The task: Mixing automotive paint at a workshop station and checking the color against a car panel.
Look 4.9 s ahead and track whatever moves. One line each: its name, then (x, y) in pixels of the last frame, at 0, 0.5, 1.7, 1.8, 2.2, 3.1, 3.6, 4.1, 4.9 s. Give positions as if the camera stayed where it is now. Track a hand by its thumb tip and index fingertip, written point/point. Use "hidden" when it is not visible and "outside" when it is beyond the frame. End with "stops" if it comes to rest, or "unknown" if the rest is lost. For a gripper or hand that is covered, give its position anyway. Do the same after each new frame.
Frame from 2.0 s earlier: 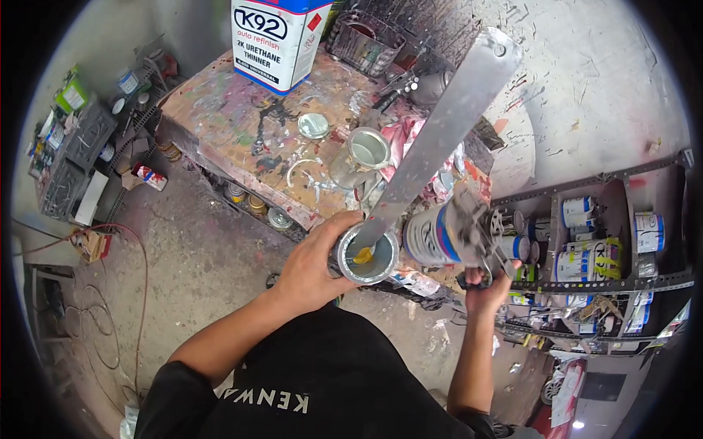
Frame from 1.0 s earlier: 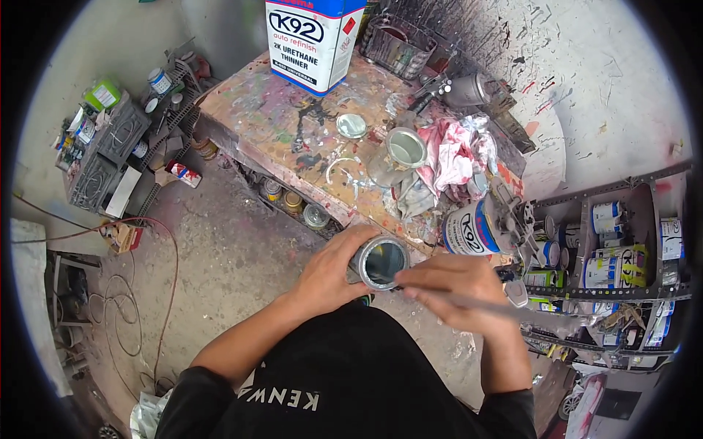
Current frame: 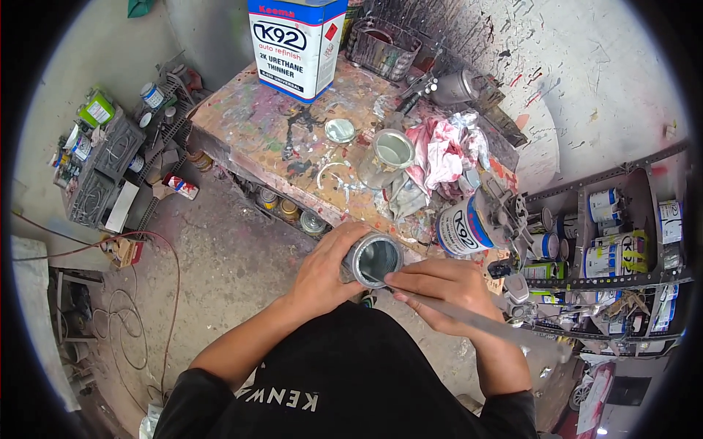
small metal mixing can: (373, 261) (370, 259) (359, 236) (357, 236) (359, 245) (318, 305) (285, 384) (262, 423) (228, 427)
long flat metal stirring stick: (475, 319) (470, 297) (471, 242) (472, 241) (477, 250) (399, 275) (306, 368) outside (214, 406)
left hand: (369, 281)/(365, 227) (365, 278)/(363, 224) (362, 261)/(353, 205) (361, 261)/(348, 206) (365, 265)/(351, 210) (327, 318)/(287, 294) (303, 385)/(256, 389) (278, 422)/(235, 429) (248, 427)/(209, 425)
right hand: (402, 292)/(397, 278) (406, 287)/(399, 269) (477, 247)/(466, 238) (485, 244)/(473, 235) (461, 253)/(454, 243) (351, 307)/(340, 304) (296, 392)/(284, 395) outside (211, 407)/(207, 399)

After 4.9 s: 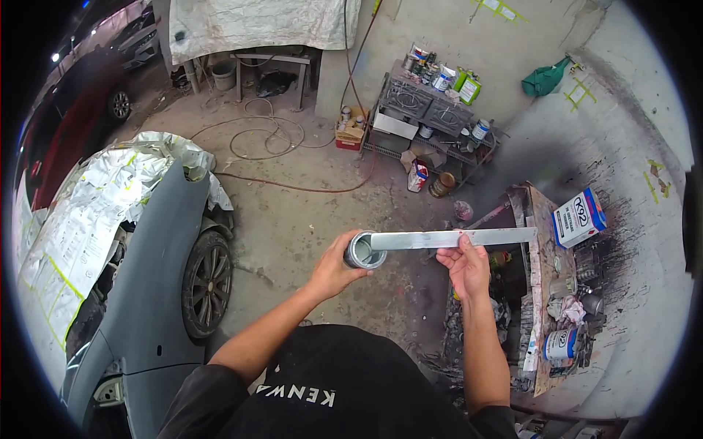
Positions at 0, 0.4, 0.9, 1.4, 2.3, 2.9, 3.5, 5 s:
small metal mixing can: (366, 251) (366, 256) (350, 255) (329, 202) (243, 84) (181, 72) (148, 70) (133, 58)
long flat metal stirring stick: (453, 238) (455, 249) (401, 275) (365, 196) (264, 61) (191, 51) (159, 50) (137, 49)
left hand: (371, 273)/(362, 231) (366, 276)/(362, 234) (347, 273)/(348, 230) (336, 218)/(323, 184) (247, 89)/(236, 79) (185, 73)/(173, 71) (153, 68)/(144, 70) (136, 58)/(131, 57)
right hand: (467, 235)/(453, 232) (417, 251)/(411, 244) (363, 260)/(358, 250) (341, 193)/(335, 184) (245, 71)/(241, 69) (182, 60)/(180, 62) (149, 59)/(147, 61) (134, 52)/(133, 52)

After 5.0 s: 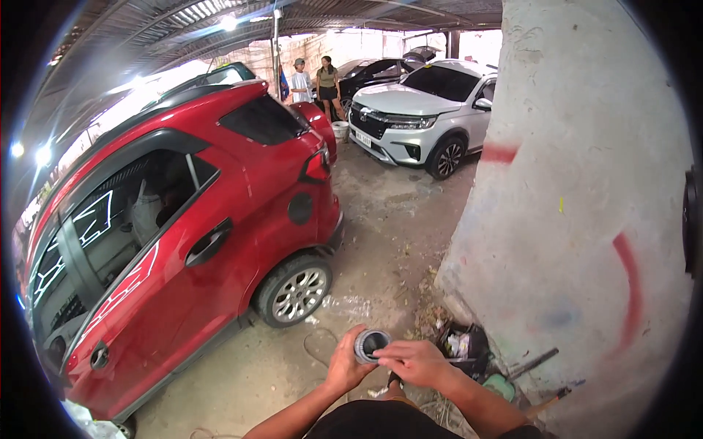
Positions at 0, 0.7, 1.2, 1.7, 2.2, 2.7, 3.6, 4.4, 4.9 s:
small metal mixing can: (372, 346) (388, 213) (378, 168) (376, 135) (367, 116) (352, 110) (350, 105) (359, 113) (357, 112)
long flat metal stirring stick: (409, 361) (415, 194) (393, 155) (390, 121) (384, 100) (366, 97) (362, 99) (370, 112) (367, 107)
left hand: (382, 363)/(365, 329) (393, 222)/(381, 202) (381, 176)/(374, 160) (379, 140)/(371, 130) (370, 120)/(364, 112) (355, 112)/(349, 108) (349, 108)/(349, 102) (357, 115)/(360, 112) (355, 114)/(359, 110)
right hand: (386, 359)/(381, 350) (394, 200)/(391, 198) (384, 158)/(381, 155) (378, 127)/(376, 126) (372, 106)/(372, 105) (357, 100)/(355, 99) (353, 103)/(353, 104) (370, 110)/(369, 113) (364, 108)/(364, 110)

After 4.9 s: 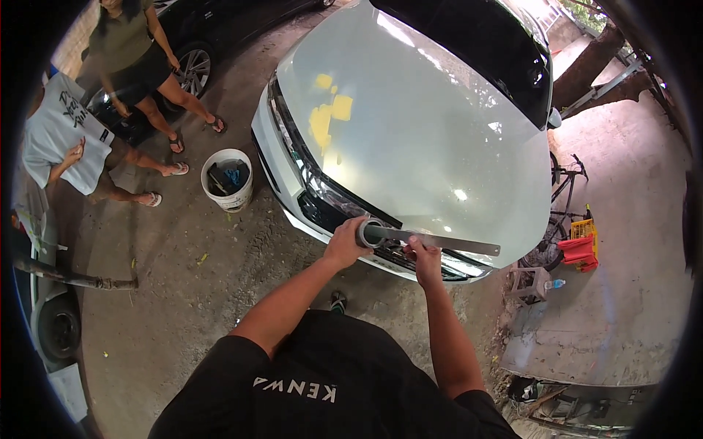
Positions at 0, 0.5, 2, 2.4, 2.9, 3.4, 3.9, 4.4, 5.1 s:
small metal mixing can: (370, 233) (347, 219) (340, 234) (340, 238) (345, 244) (397, 282) (453, 314) (461, 285) (458, 267)
long flat metal stirring stick: (434, 240) (415, 224) (386, 255) (379, 258) (362, 264) (424, 306) (486, 327) (503, 295) (498, 263)
left hand: (370, 251)/(367, 217) (351, 237)/(341, 203) (343, 248)/(333, 214) (344, 251)/(334, 218) (351, 265)/(346, 230) (394, 299)/(405, 266) (446, 323)/(456, 298) (464, 299)/(462, 272) (464, 279)/(451, 258)
right hand: (414, 235)/(410, 236) (397, 221)/(393, 224) (348, 244)/(346, 238) (346, 250)/(344, 243) (354, 259)/(355, 253) (409, 306)/(410, 294) (464, 325)/(461, 321) (500, 292)/(495, 292) (495, 260)/(489, 261)

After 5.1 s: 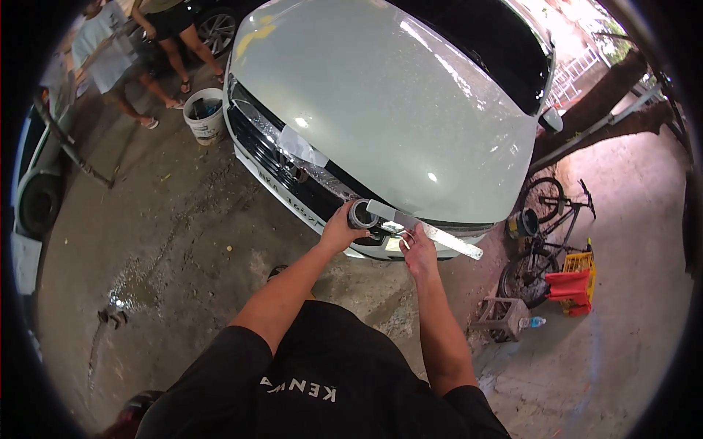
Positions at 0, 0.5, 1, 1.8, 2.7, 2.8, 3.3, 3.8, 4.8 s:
small metal mixing can: (362, 215) (366, 219) (383, 234) (456, 318) (485, 420) (491, 419) outside outside outside
long flat metal stirring stick: (425, 230) (430, 229) (449, 244) (489, 362) outside outside outside outside outside
left hand: (368, 234)/(356, 201) (372, 237)/(359, 204) (386, 253)/(382, 219) (444, 336)/(466, 310) (473, 419)/(496, 412) (482, 421)/(501, 414) outside outside outside
right hand: (419, 223)/(413, 226) (423, 223)/(416, 224) (445, 241)/(440, 244) (490, 356)/(484, 355) (485, 428)/(488, 425) (493, 437)/(492, 435) outside outside outside

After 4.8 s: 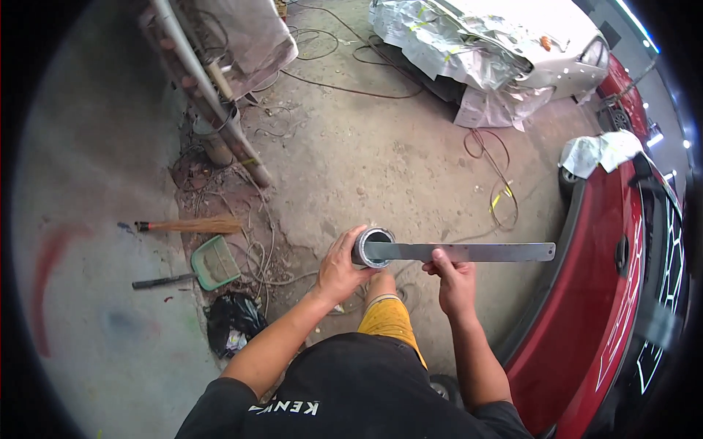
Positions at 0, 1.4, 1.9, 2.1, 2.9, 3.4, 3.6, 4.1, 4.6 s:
small metal mixing can: (373, 248) outside outside outside outside outside outside outside outside
long flat metal stirring stick: (461, 252) outside outside outside outside outside outside outside outside
left hand: (378, 269)/(364, 228) outside outside outside unknown
right hand: (436, 252)/(428, 256) outside outside outside outside outside outside outside outside

